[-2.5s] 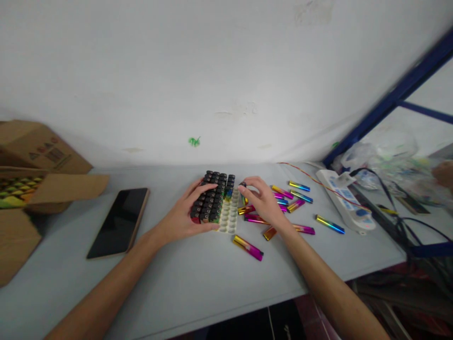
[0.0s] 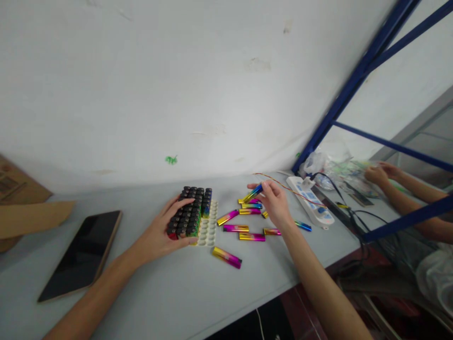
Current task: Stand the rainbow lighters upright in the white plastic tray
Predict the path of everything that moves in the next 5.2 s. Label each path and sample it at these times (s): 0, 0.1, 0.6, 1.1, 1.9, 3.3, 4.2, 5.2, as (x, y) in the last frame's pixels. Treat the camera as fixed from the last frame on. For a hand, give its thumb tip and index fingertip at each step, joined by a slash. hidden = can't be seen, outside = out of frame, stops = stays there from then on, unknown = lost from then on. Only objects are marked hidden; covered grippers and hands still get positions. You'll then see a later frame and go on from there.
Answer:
blue-gold rainbow lighter: (253, 194) (251, 193) (228, 199) (220, 203) (207, 217) stops
blue-gold rainbow lighter: (272, 204) (272, 204) (272, 204) (272, 204) (272, 204) (261, 190) (243, 195) (216, 216)
right hand: (262, 185)/(258, 192) (259, 177)/(255, 185) (227, 187)/(230, 206) (221, 191)/(216, 210) (205, 214)/(216, 221) (262, 192)/(265, 191) (241, 183)/(242, 201) (213, 214)/(217, 220)

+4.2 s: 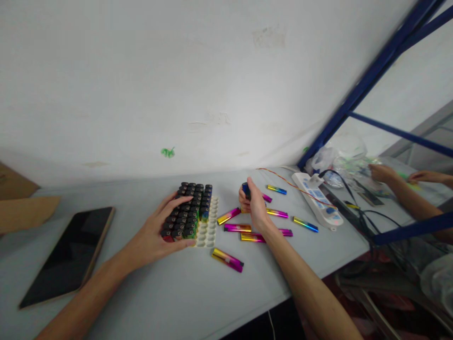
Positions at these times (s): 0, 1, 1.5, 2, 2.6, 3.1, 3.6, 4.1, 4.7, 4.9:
blue-gold rainbow lighter: (246, 191) (216, 214) (206, 215) (202, 214) (203, 219) (203, 219) (203, 219) (203, 219) hidden hidden
blue-gold rainbow lighter: (277, 189) (277, 189) (277, 189) (277, 189) (274, 188) (249, 182) (240, 191) (232, 199) (209, 224) (204, 225)
right hand: (244, 178)/(245, 197) (212, 212)/(217, 218) (198, 219)/(212, 224) (198, 220)/(210, 224) (277, 193)/(278, 191) (249, 174)/(246, 179) unknown

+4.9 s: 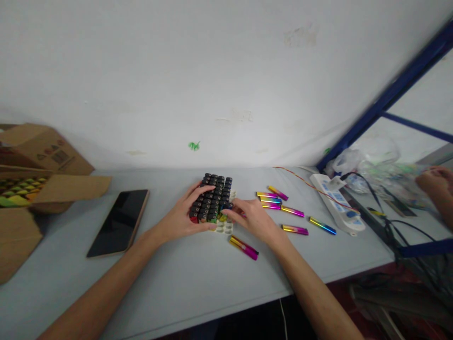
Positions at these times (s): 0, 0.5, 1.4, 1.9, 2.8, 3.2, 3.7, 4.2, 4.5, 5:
blue-gold rainbow lighter: (271, 199) (271, 199) (273, 195) (285, 181) (257, 196) (242, 200) (224, 218) stops
right hand: (222, 211)/(231, 218) (219, 215)/(227, 216) (273, 198)/(272, 198) (292, 166)/(286, 170) (248, 191)/(255, 205) (238, 200)/(243, 207) (221, 221)/(232, 226) (218, 224)/(228, 227) (280, 220)/(276, 220) (318, 221)/(320, 220)

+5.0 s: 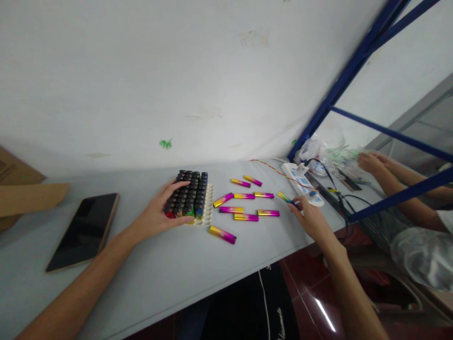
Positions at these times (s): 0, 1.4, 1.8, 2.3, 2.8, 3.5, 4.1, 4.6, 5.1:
blue-gold rainbow lighter: (289, 200) (223, 185) (210, 206) (200, 215) stops
pink-gold rainbow lighter: (222, 234) (222, 234) (222, 234) (222, 234) (223, 233) (230, 172) (228, 177) (219, 178) (211, 180)
right hand: (287, 203)/(289, 202) (212, 184)/(217, 194) (207, 202)/(219, 214) (197, 221)/(205, 221) (227, 240)/(229, 232) (228, 161)/(223, 168) (219, 175)/(227, 186) (213, 175)/(217, 183) (209, 182)/(211, 184)

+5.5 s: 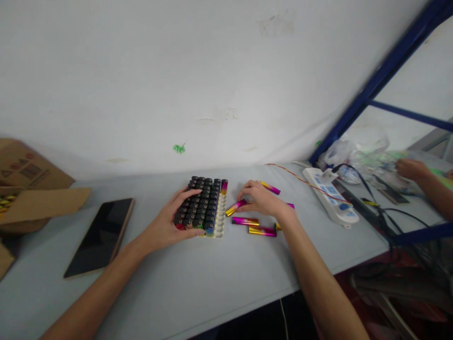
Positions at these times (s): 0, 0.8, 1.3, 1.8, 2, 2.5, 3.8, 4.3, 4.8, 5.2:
pink-gold rainbow lighter: (236, 207) (243, 179) (247, 178) (254, 183) (253, 185) (232, 191) (224, 191) stops
pink-gold rainbow lighter: (245, 221) (245, 221) (245, 221) (245, 221) (245, 221) (245, 221) (242, 187) (246, 196) (241, 191) (230, 194)
right hand: (238, 211)/(238, 203) (240, 183)/(240, 182) (247, 174)/(242, 179) (245, 178)/(255, 193) (244, 178)/(252, 194) (227, 187)/(234, 198) (236, 190)/(239, 186) (235, 192)/(246, 205) (233, 191)/(236, 197) (231, 191)/(235, 201)

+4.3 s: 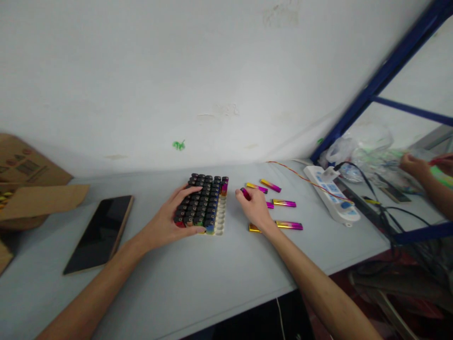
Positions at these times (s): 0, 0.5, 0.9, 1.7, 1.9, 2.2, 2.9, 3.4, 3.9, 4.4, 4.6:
pink-gold rainbow lighter: (246, 194) (241, 188) (230, 191) (223, 192) stops
pink-gold rainbow lighter: (256, 229) (256, 229) (256, 229) (262, 228) (262, 229) (258, 203) (240, 188) (247, 193) (239, 188) (227, 196) (225, 198)
right hand: (235, 189)/(246, 202) (233, 188)/(236, 194) (231, 188)/(235, 198) (255, 228)/(256, 221) (258, 231)/(259, 227) (251, 202)/(250, 199) (232, 186)/(239, 198) (236, 190)/(242, 201) (233, 188)/(238, 198) (226, 197)/(231, 202) (222, 200)/(226, 201)

